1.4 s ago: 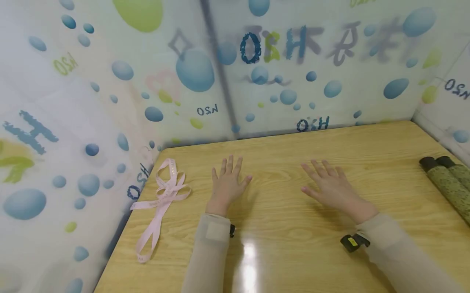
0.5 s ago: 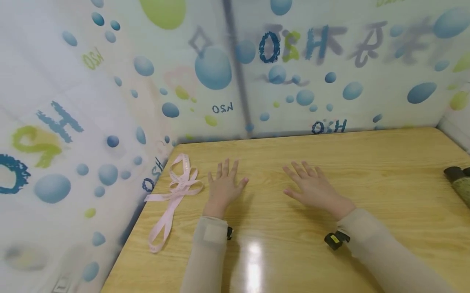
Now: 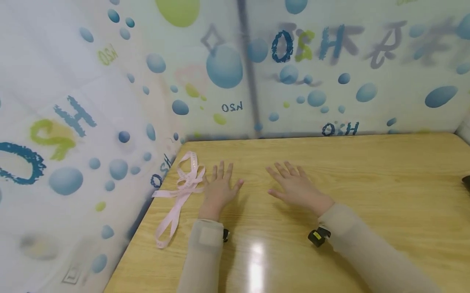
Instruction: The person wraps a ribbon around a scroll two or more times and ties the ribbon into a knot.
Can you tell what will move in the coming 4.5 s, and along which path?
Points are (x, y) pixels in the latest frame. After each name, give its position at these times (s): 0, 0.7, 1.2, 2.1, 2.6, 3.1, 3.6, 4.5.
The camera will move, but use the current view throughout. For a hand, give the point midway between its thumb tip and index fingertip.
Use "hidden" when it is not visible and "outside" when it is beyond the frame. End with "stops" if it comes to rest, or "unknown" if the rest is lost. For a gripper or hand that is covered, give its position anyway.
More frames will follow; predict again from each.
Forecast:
pink ribbon: (184, 190) (184, 190) (184, 190) (184, 190) (186, 177) (188, 180) (213, 190) (228, 195)
left hand: (233, 171) (215, 175) (203, 182) (201, 191) (206, 194) (207, 194) (207, 194) (220, 197)
right hand: (264, 179) (233, 175) (215, 180) (204, 192) (206, 192) (210, 193) (223, 194) (234, 197)

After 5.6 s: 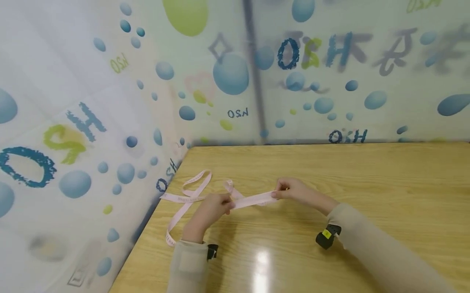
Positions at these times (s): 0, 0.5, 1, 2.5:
pink ribbon: (251, 201) (262, 199) (278, 199) (289, 201)
left hand: (230, 207) (228, 207) (228, 206) (219, 206)
right hand: (270, 195) (302, 190) (337, 190) (369, 200)

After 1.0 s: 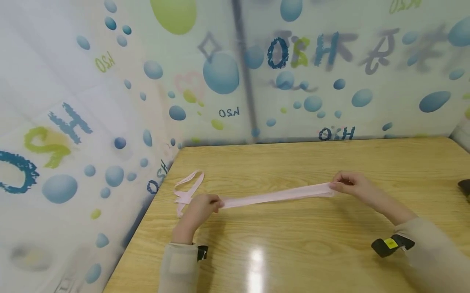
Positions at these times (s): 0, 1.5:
pink ribbon: (270, 197) (281, 199)
right hand: (327, 187) (358, 195)

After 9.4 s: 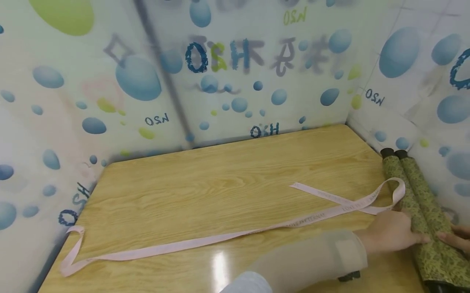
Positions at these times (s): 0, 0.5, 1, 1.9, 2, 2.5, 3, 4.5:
pink ribbon: (250, 232) (250, 232) (250, 232) (250, 232) (250, 232) (250, 232) (250, 232) (264, 232)
green patterned scroll: (424, 216) (428, 204) (373, 195) (268, 197) (259, 201) (239, 226) (237, 233) (236, 234)
left hand: (417, 239) (424, 213) (364, 207) (261, 207) (253, 211) (231, 238) (228, 253) (214, 238)

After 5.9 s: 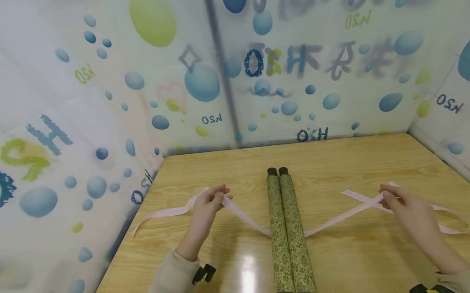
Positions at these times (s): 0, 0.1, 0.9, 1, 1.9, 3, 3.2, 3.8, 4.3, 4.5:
pink ribbon: (266, 232) (266, 232) (316, 214) (316, 208) (292, 183) (278, 180) (273, 180) (272, 179) (278, 177) (278, 177)
left hand: (220, 189) (221, 185) (271, 158) (282, 159) (292, 173) (274, 162) (271, 162) (271, 164) stops
right hand: (379, 191) (379, 185) (341, 136) (331, 133) (295, 159) (275, 183) (274, 188) (280, 185) (283, 175) (283, 179)

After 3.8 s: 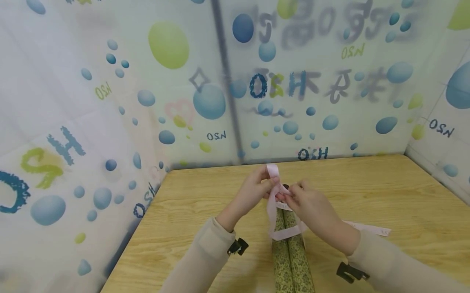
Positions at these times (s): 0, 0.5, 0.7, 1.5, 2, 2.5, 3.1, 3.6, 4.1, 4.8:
pink ribbon: (276, 192) (282, 190) (282, 189) (287, 195) (293, 193) (293, 206) (288, 238) stops
left hand: (275, 178) (276, 179) (277, 180) (250, 179) (206, 167) (180, 184) (153, 210) (157, 224) (222, 227) (262, 245)
right hand: (284, 198) (286, 188) (286, 192) (315, 185) (347, 185) (373, 196) (407, 221) (395, 231) (361, 229) (308, 234)

